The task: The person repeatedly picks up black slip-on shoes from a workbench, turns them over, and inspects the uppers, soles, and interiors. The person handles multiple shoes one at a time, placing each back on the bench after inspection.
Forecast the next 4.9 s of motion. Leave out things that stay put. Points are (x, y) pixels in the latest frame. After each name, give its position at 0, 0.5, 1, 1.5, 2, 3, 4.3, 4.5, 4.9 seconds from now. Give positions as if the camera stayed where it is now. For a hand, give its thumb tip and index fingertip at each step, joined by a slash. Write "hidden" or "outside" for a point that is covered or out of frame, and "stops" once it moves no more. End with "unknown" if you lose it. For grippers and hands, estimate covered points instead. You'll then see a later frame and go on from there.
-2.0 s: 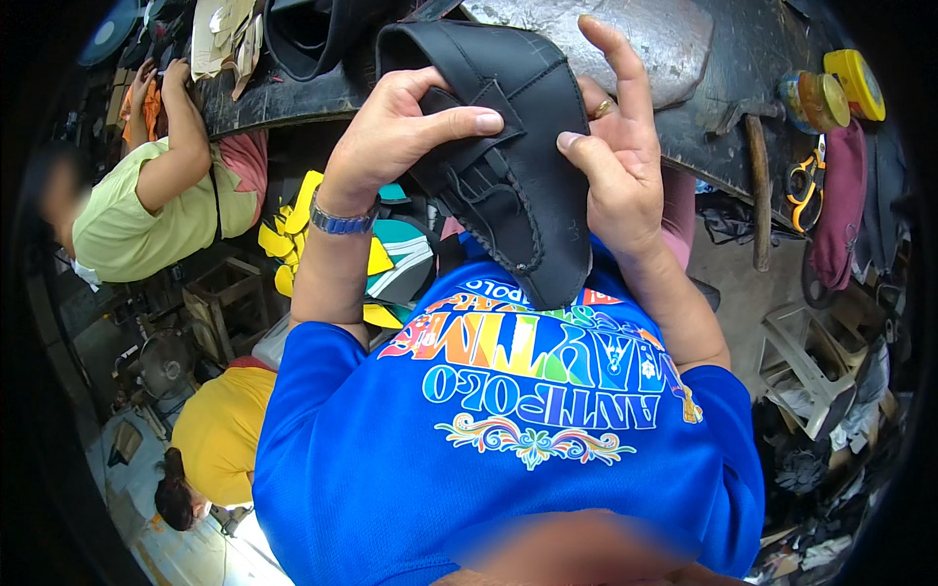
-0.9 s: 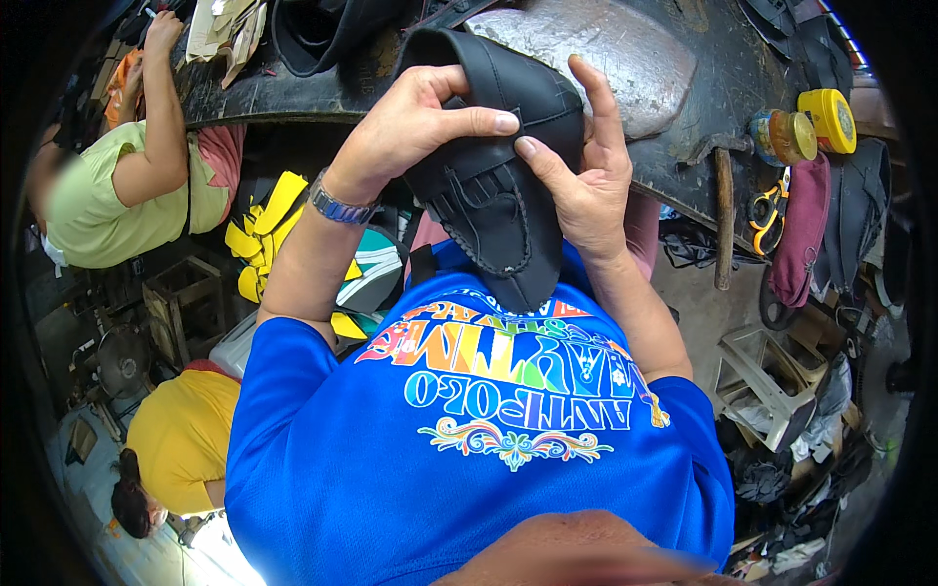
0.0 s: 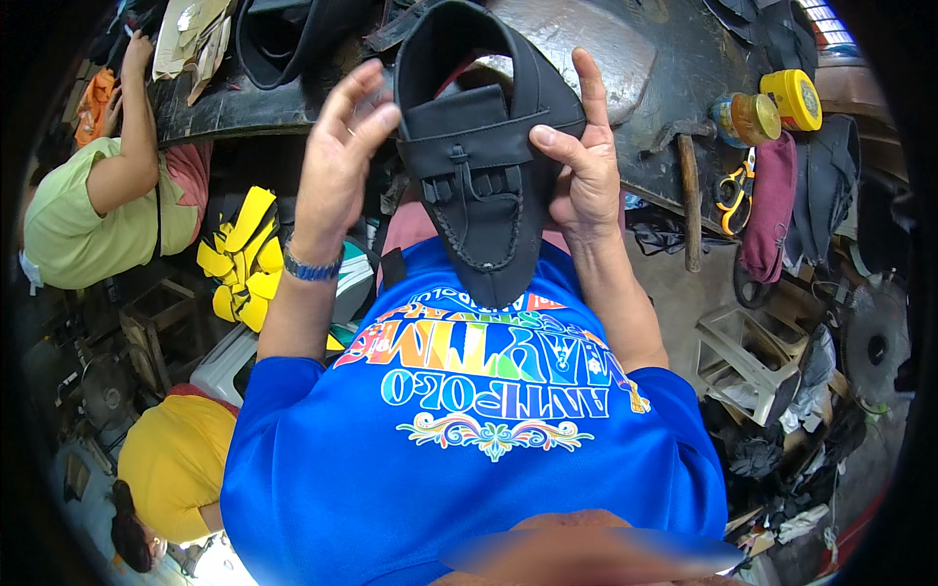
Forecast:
black loafer upper with fringed strap: (478, 149) (507, 155) (503, 140) (495, 146) (512, 154) (602, 97) (550, 165) (549, 166) (544, 143)
left hand: (394, 108)/(382, 62) (430, 143)/(460, 127) (454, 152)/(460, 109) (421, 123)/(366, 73) (526, 152)/(539, 128) (491, 54)/(474, 21) (474, 133)/(505, 126) (463, 125)/(508, 123) (462, 98)/(506, 98)
right hand: (535, 139)/(576, 52) (573, 147)/(615, 71) (583, 145)/(608, 88) (546, 153)/(582, 85) (579, 129)/(586, 81) (671, 115)/(702, 64) (618, 181)/(636, 101) (622, 182)/(629, 98) (619, 152)/(594, 113)

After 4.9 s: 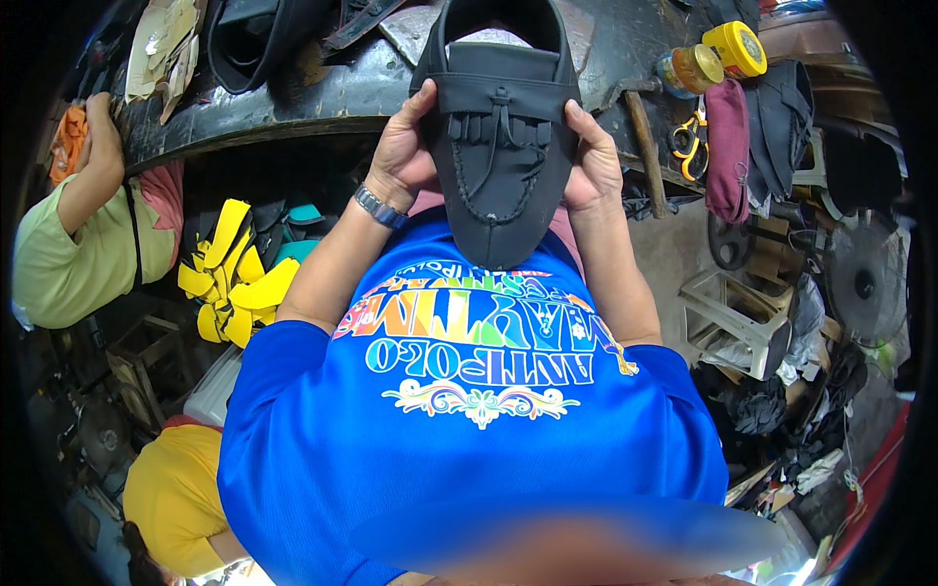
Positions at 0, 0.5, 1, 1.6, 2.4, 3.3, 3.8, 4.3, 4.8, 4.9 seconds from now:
black loafer upper with fringed strap: (498, 114) (507, 82) outside (490, 30) (477, 42) (488, 32) (463, 68) (471, 55) (482, 59) (484, 60)
wooden-handled hammer: (642, 135) (642, 135) (642, 135) (646, 114) (527, 12) (552, 35) (534, 10) outside (520, 14) (547, 4)
left hand: (418, 84)/(458, 80) (417, 48)/(466, 45) outside (417, 6)/outside (427, 8)/outside (407, 7)/outside outside (374, 5)/(398, 1) outside outside
right hand: (569, 111)/(542, 82) (565, 82)/(541, 63) (537, 54)/(508, 24) (656, 144)/(660, 100) (538, 53)/(542, 25) (554, 78)/(565, 45) (547, 68)/(547, 34) (537, 38)/outside (549, 58)/(548, 19) (558, 59)/(561, 21)

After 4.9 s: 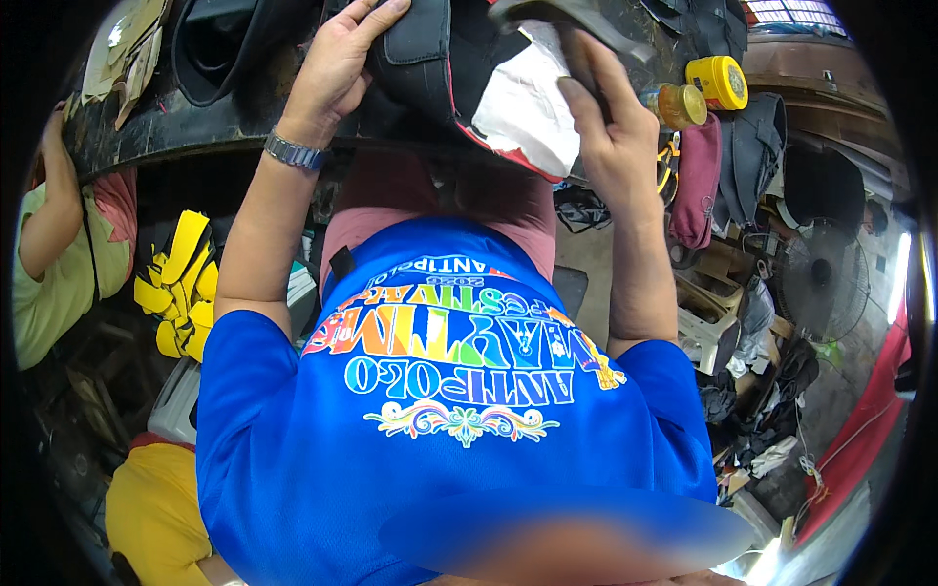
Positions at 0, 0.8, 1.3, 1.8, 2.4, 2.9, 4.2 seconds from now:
black loafer upper with fringed strap: (472, 81) (463, 83) (468, 82) (466, 92) (478, 68) (576, 85) (518, 127)
wooden-handled hammer: (579, 62) (548, 87) (528, 54) (582, 98) hidden hidden (616, 130)
left hand: (401, 1)/outside (403, 2)/outside (400, 4)/outside (398, 6)/outside outside (481, 58)/(502, 46) (446, 89)/(475, 84)
right hand: (555, 94)/(564, 53) (548, 107)/(559, 63) (523, 74)/(524, 37) (545, 128)/(554, 96) (561, 135)/(585, 86) (656, 113)/(636, 78) (586, 137)/(548, 110)

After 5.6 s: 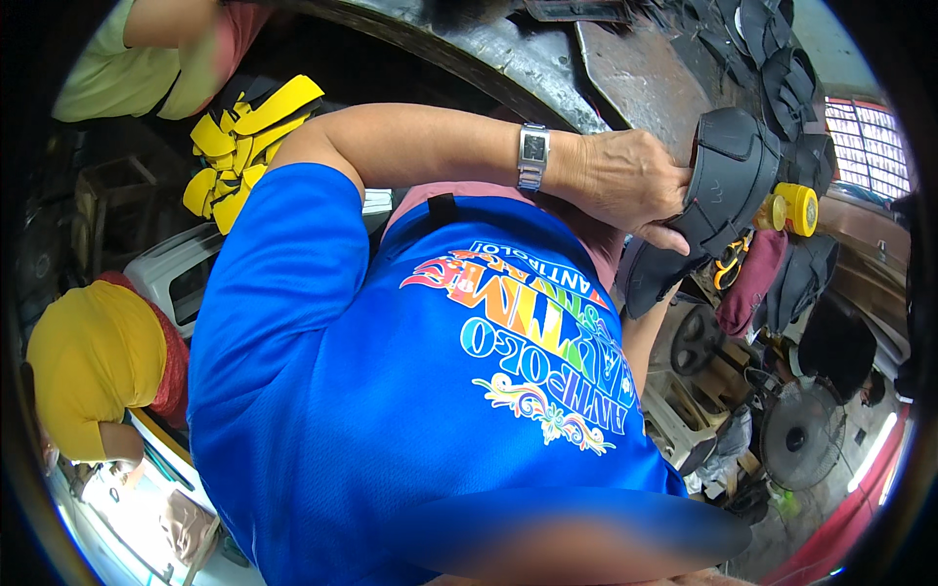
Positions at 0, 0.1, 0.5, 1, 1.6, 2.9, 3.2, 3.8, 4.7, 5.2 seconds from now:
black loafer upper with fringed strap: (711, 198) (710, 199) (712, 194) (718, 249) (749, 278) (787, 261) (812, 275) stops
plain black loafer upper: hidden hidden hidden hidden hidden (819, 172) (819, 172) (807, 165) (839, 147) (644, 106)
left hand: (677, 252)/(666, 195) (676, 252)/(669, 198) (677, 244)/(667, 201) (667, 265)/(687, 263) (720, 280)/(741, 277) (649, 237)/(668, 238) (621, 101)/(640, 97) (602, 100)/(615, 97) (662, 67)/(666, 42) (634, 59)/(644, 52)
right hand: (698, 227)/(681, 189) (697, 224)/(680, 188) (690, 224)/(675, 193) (736, 282)/(756, 271) (799, 329)/(799, 327) (810, 251)/(833, 259) (842, 263)/(854, 269) (815, 156)/(830, 154) (870, 142)/(870, 150) (798, 112)/(798, 120)

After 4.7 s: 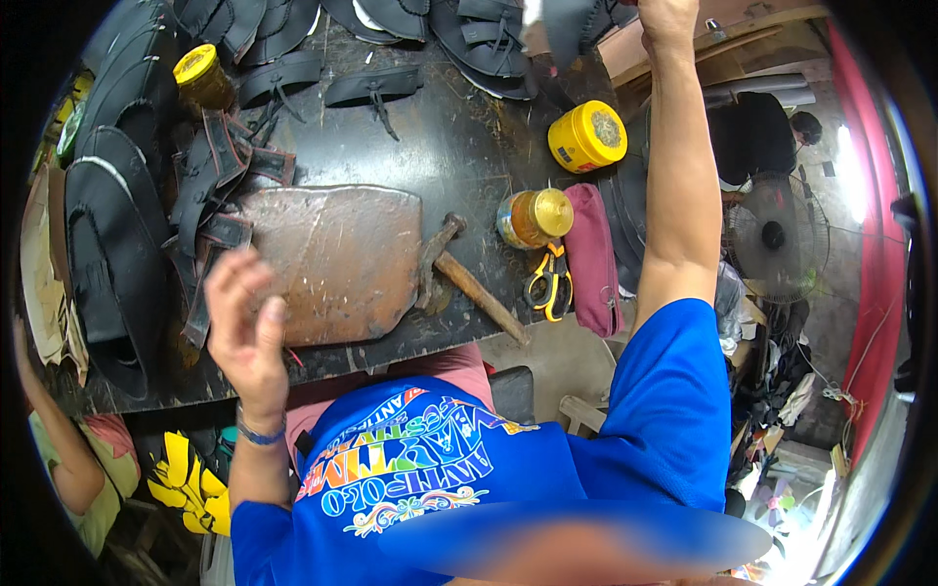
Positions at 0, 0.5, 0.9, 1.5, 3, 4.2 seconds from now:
plain black loafer upper: (575, 22) (327, 293) (351, 280) (334, 326) (328, 334) (330, 388)
black fringed strap with lace: hidden hidden (556, 59) (382, 303) (354, 272) (346, 382)
left hand: (278, 301)/(259, 258) (262, 313)/(271, 262) (283, 297)/(289, 255) (277, 345)/(266, 317) (291, 353)/(263, 295) (289, 384)/(315, 365)
right hand: outside (493, 42)/(507, 43) (555, 58)/(558, 44) (383, 301)/(364, 285) (338, 253)/(342, 247) (346, 379)/(353, 371)

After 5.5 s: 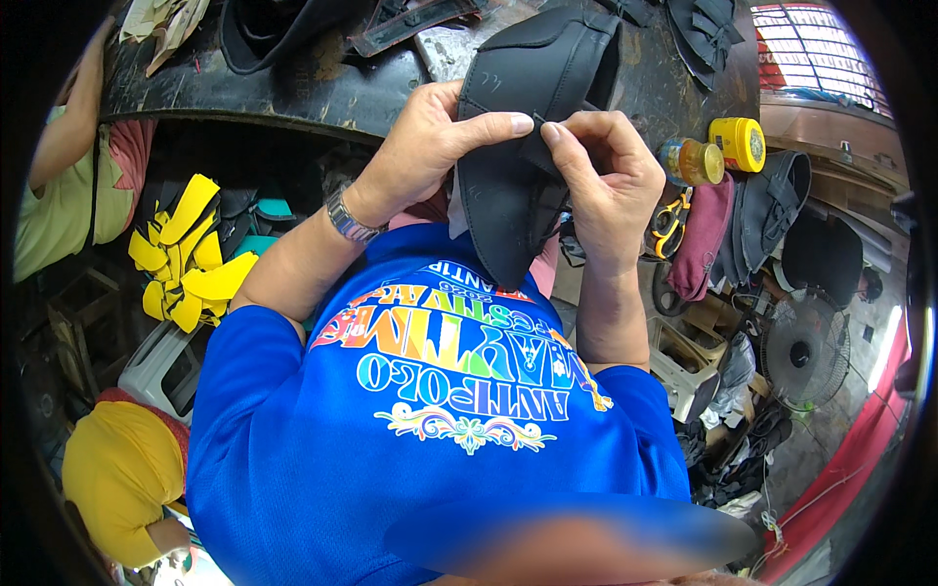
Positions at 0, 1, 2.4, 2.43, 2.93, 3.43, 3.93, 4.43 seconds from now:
plain black loafer upper: (525, 144) (517, 147) (524, 154) (524, 154) (520, 153) (520, 156) (501, 164) (484, 157)
black fringed strap with lace: (551, 146) (554, 118) (549, 142) (549, 142) (548, 148) (551, 165) (534, 179) (513, 166)
left hand: (519, 124)/(528, 112) (521, 94)/(529, 86) (523, 116)/(531, 104) (524, 116)/(531, 104) (517, 156)/(525, 126) (518, 165)/(523, 135) (485, 155)/(493, 129) (446, 144)/(456, 117)
right hand: (550, 130)/(559, 134) (552, 149)/(548, 126) (548, 181)/(537, 157) (548, 181)/(536, 158) (535, 182)/(536, 158) (537, 172)/(570, 127) (553, 195)/(572, 192) (560, 174)/(569, 167)

